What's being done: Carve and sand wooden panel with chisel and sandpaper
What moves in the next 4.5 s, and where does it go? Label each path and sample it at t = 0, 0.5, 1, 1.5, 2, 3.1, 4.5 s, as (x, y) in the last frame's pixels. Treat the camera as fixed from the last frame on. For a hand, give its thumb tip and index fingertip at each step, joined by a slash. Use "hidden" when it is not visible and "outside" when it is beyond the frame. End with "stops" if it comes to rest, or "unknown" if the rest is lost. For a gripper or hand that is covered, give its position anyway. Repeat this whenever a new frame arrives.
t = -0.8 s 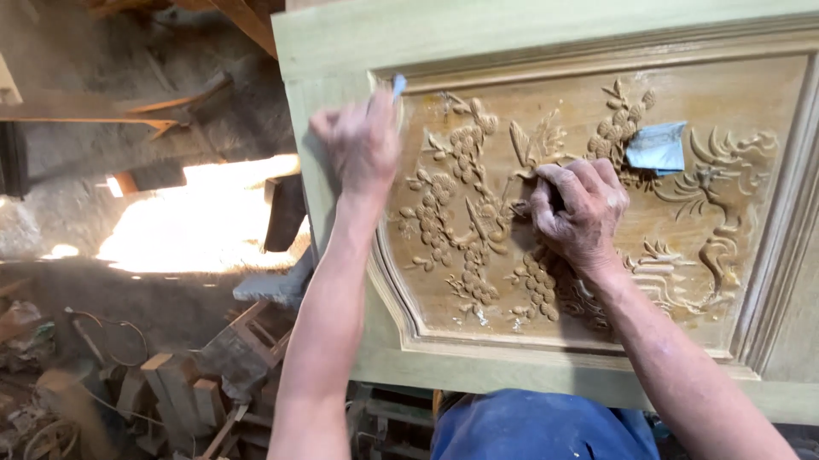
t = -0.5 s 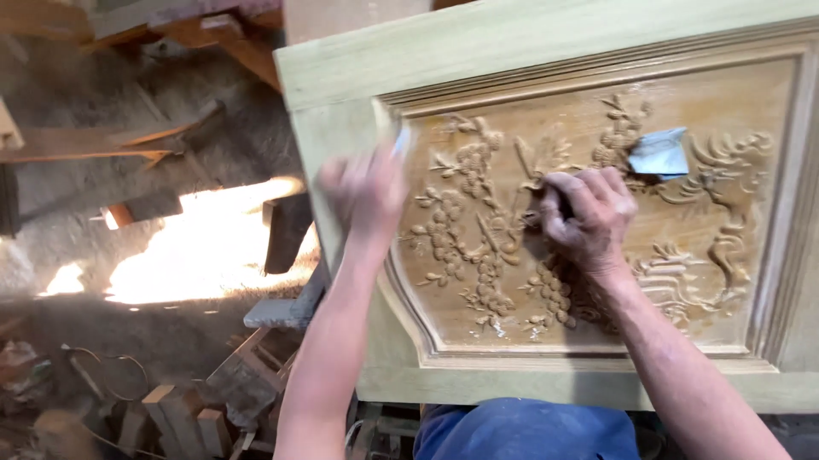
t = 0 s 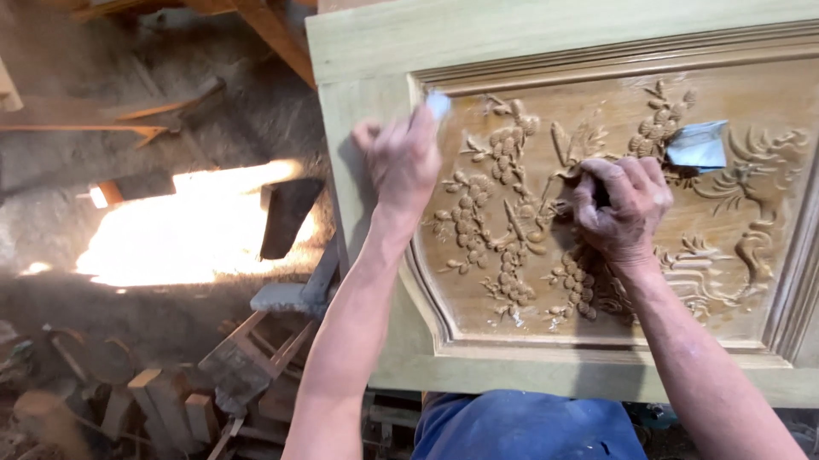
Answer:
small folded blue-grey sandpaper: (438, 106) (410, 237) (417, 210) (702, 267) outside (454, 73) (756, 41)
left hand: (423, 130)/(429, 136) (410, 244)/(409, 238) (421, 231)/(418, 231) (672, 336)/(676, 305) (385, 185)/(359, 170) (407, 195)/(369, 170) (404, 197)/(369, 177)
right hand: (589, 174)/(584, 167) (586, 174)/(580, 168) (594, 193)/(594, 189) (697, 269)/(666, 266) outside (466, 76)/(490, 58) (761, 49)/(784, 24)

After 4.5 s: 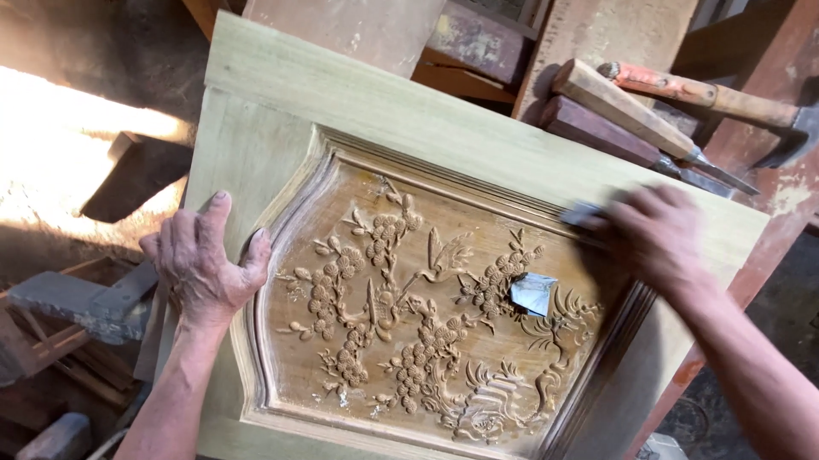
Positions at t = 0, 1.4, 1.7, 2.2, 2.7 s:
small folded blue-grey sandpaper: (582, 216) (613, 224) (616, 222) (549, 211) (575, 219)
right hand: (584, 223)/(600, 213) (619, 234)/(659, 233) (614, 232)/(637, 222) (567, 234)/(542, 206) (585, 218)/(579, 211)

